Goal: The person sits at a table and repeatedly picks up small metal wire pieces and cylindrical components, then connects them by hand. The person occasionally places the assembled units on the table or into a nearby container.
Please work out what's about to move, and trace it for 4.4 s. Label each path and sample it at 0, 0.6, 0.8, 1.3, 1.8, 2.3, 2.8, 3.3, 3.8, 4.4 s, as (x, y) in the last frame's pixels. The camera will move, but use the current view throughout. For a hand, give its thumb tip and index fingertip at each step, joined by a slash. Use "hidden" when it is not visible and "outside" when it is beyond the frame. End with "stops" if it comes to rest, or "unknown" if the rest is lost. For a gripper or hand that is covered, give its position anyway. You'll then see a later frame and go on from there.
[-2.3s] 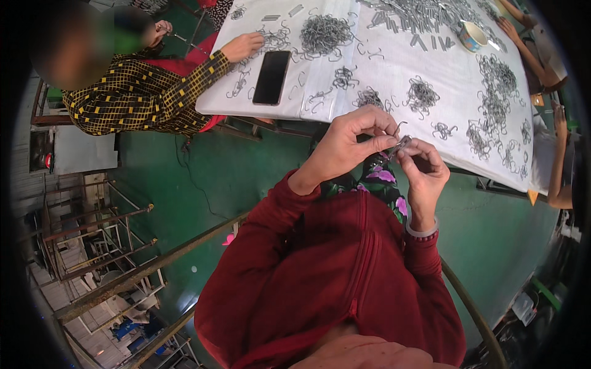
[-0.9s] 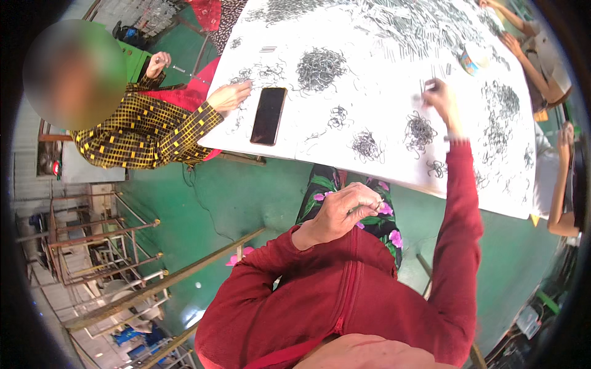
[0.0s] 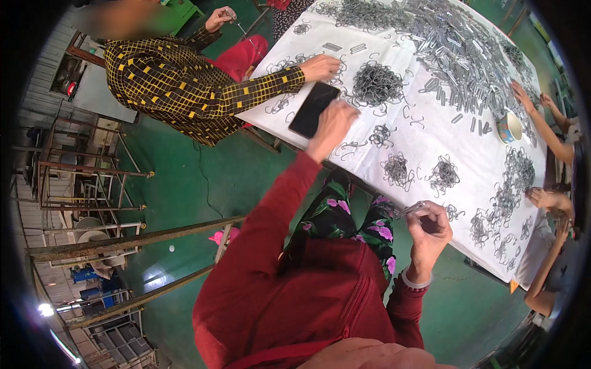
chain of metal hooks and slotted plates: (409, 209) (406, 213) (405, 219) (401, 222) (404, 215) (407, 227) (396, 237) (399, 223) (419, 202) (412, 202)
left hand: (356, 118)/(355, 112) (355, 100)/(355, 98) (357, 99)/(357, 97) (361, 95)/(363, 89) (399, 212)/(401, 206) (400, 228)/(401, 223) (398, 236)/(397, 233) (394, 225)/(395, 221) (402, 217)/(399, 212) (394, 211)/(394, 204)
right hand: (409, 218)/(420, 207) (405, 220)/(414, 210) (404, 226)/(413, 216) (400, 231)/(409, 218) (400, 221)/(410, 208) (396, 233)/(414, 220) (462, 127)/(456, 116) (446, 156)/(450, 151) (418, 207)/(428, 202) (411, 208)/(420, 200)

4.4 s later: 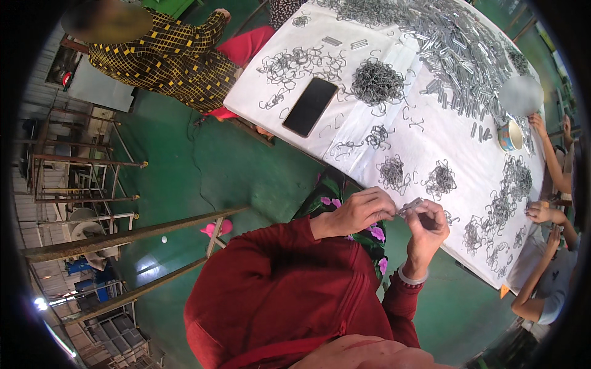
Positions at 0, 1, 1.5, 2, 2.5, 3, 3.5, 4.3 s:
chain of metal hooks and slotted plates: (409, 207) (388, 224) (387, 224) (392, 223) (384, 222) (383, 219) (372, 220) (376, 232)
left hand: (390, 215)/(390, 208) (369, 102)/(372, 99) (388, 216)/(390, 209) (385, 219)/(387, 216) (381, 221)/(380, 219) (380, 219)/(380, 215) (371, 221)/(369, 218) (374, 231)/(373, 228)
right hand: (407, 213)/(417, 205) (390, 228)/(399, 222) (389, 226)/(398, 219) (385, 231)/(410, 213) (471, 110)/(483, 106) (459, 88)/(469, 83) (462, 124)/(465, 112) (472, 146)/(474, 142)

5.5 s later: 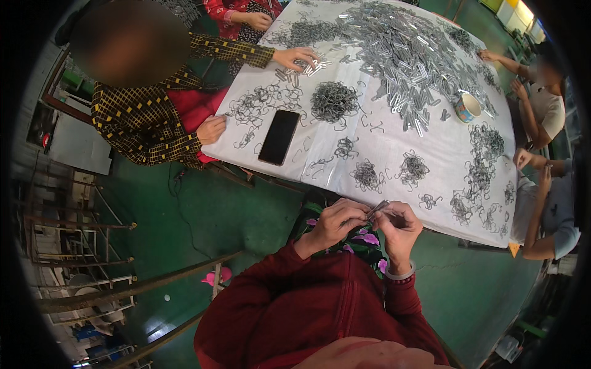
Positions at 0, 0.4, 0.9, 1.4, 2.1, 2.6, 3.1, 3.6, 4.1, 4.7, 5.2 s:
slotted metal plate: hidden hidden hidden hidden hidden (423, 116) (392, 197) (378, 197) hidden hidden hidden
left hand: (362, 220)/(362, 212) (329, 141)/(328, 138) (336, 128)/(337, 126) (361, 201)/(364, 197) (366, 209)/(366, 209) (374, 221)/(374, 220) (374, 210)/(374, 208) (362, 210)/(361, 203) (340, 113)/(336, 92) (357, 82)/(358, 81) (379, 116)/(378, 114)
right hand: (377, 214)/(383, 208) (365, 220)/(370, 212) (369, 218)/(373, 211) (373, 211)/(378, 198) (418, 181)/(425, 165) (417, 126)/(416, 121) (394, 203)/(400, 189) (379, 205)/(387, 191) (371, 217)/(377, 206) (371, 225)/(376, 214) (375, 222)/(380, 211)

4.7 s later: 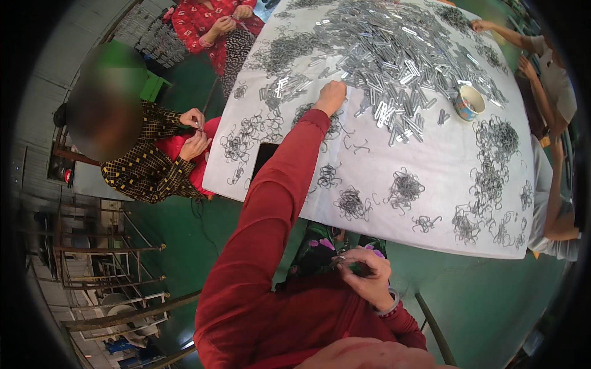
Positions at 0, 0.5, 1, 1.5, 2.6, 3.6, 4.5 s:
chain of metal hooks and slotted plates: (340, 260) (343, 259) (352, 252) (359, 247) (447, 315) hidden hidden
left hand: (341, 95)/(342, 93) (353, 141)/(352, 138) (344, 249)/(340, 246) (354, 246)/(352, 241) (426, 313)/(436, 312) (354, 246)/(350, 247) (346, 236)/(347, 236)
right hand: (340, 266)/(342, 257) (344, 263)/(346, 253) (357, 257)/(362, 242) (353, 255)/(365, 235) (469, 311)/(482, 321) unknown

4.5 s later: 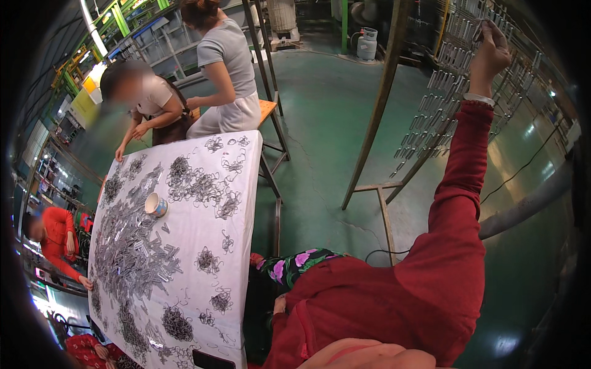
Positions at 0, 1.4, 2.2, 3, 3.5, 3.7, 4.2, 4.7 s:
chain of metal hooks and slotted plates: hidden hidden hidden hidden hidden hidden (221, 301) (212, 285)
left hand: (286, 297)/(288, 296) (294, 292)/(294, 291) (209, 329)/(209, 330) (171, 312)/(158, 311) (190, 319)/(189, 319) (186, 318)/(182, 315) (222, 302)/(218, 300) (214, 288)/(211, 287)
right hand: (486, 25)/(489, 21) (455, 51)/(464, 53) (245, 94)/(247, 90) (274, 107)/(267, 107) (251, 138)/(244, 138) (209, 198)/(201, 196) (179, 248)/(172, 251) (184, 254)/(178, 255)

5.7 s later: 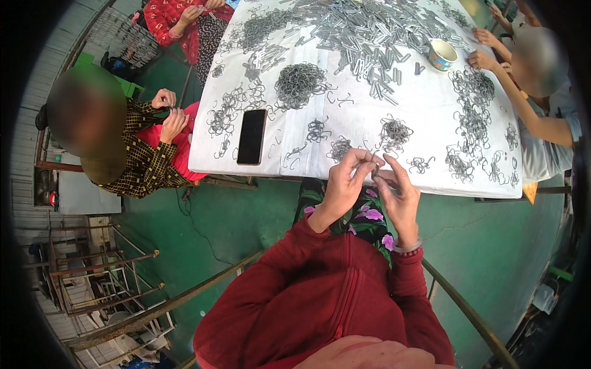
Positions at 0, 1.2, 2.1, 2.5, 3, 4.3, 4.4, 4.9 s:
chain of metal hooks and slotted plates: (376, 166) (397, 158) (404, 170) (390, 184) (393, 194) (392, 201) stops
left hand: (371, 165)/(371, 159) (381, 177)/(381, 169) (323, 89)/(322, 88) (378, 183)/(382, 177) (380, 194)/(382, 190) (383, 212)/(382, 204) (379, 211)/(378, 197) (325, 86)/(322, 87)
right hand: (382, 177)/(389, 154) (398, 160)/(405, 153) (404, 172)/(414, 165) (390, 189)/(397, 182) (397, 195)/(399, 191) (397, 205)/(402, 198) (396, 205)/(402, 199) (391, 206)/(395, 197)

